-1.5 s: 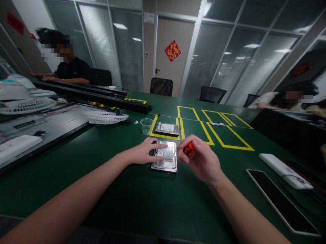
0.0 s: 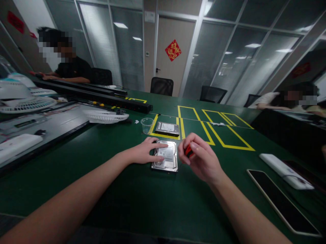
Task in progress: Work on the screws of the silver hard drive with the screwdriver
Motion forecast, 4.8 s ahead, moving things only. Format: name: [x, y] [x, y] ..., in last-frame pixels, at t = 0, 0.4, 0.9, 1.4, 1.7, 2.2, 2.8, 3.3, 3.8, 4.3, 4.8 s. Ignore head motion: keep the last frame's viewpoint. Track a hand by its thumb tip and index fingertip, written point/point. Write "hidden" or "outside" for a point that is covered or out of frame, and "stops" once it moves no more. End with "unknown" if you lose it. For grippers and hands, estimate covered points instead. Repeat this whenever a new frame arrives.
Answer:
right hand: [190, 143]/[189, 148] [192, 141]/[186, 151] [195, 140]/[188, 147] [192, 142]/[188, 150] [190, 143]/[185, 148] [193, 139]/[185, 148] [190, 141]/[187, 146] [191, 141]/[183, 150] [191, 141]/[186, 149] [196, 137]/[188, 149] [192, 140]/[186, 148]

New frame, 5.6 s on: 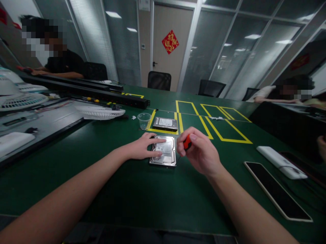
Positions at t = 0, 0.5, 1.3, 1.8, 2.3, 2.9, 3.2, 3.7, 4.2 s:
right hand: [189, 134]/[183, 141] [191, 134]/[184, 140] [193, 132]/[185, 139] [190, 137]/[188, 142] [193, 131]/[186, 142] [190, 136]/[187, 140] [194, 131]/[186, 142] [187, 137]/[180, 147] [190, 134]/[186, 142]

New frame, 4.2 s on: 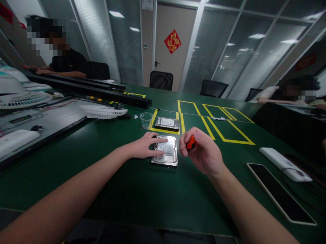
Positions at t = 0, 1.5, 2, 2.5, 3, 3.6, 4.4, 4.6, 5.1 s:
right hand: [193, 133]/[188, 142] [196, 130]/[188, 141] [192, 134]/[189, 143] [194, 132]/[188, 139] [195, 133]/[190, 142] [198, 130]/[190, 141] [198, 129]/[189, 138] [195, 130]/[189, 141] [191, 135]/[191, 140]

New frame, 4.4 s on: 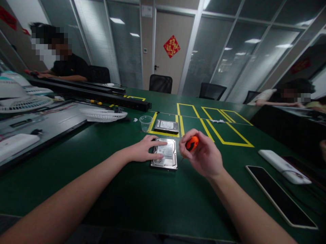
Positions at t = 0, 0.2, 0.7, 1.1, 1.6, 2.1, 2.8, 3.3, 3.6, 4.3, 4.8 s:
orange and black screwdriver: [191, 144] [189, 146] [189, 148] [190, 144] [189, 147] [190, 145] [188, 149] [186, 149] [188, 146] stops
right hand: [197, 132]/[188, 141] [194, 133]/[188, 145] [190, 139]/[190, 143] [196, 133]/[186, 142] [191, 138]/[191, 143] [196, 133]/[187, 144] [191, 139]/[187, 146] [190, 140]/[183, 147] [193, 137]/[185, 145] stops

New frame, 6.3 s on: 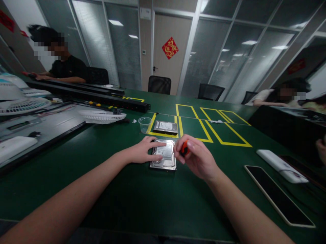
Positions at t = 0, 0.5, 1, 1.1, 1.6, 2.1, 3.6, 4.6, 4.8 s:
right hand: [186, 142]/[180, 150] [185, 143]/[180, 151] [182, 147]/[175, 156] [183, 145]/[176, 156] [188, 139]/[182, 147] [193, 134]/[184, 145] [192, 137]/[186, 144] [190, 136]/[186, 142] [190, 136]/[184, 142]

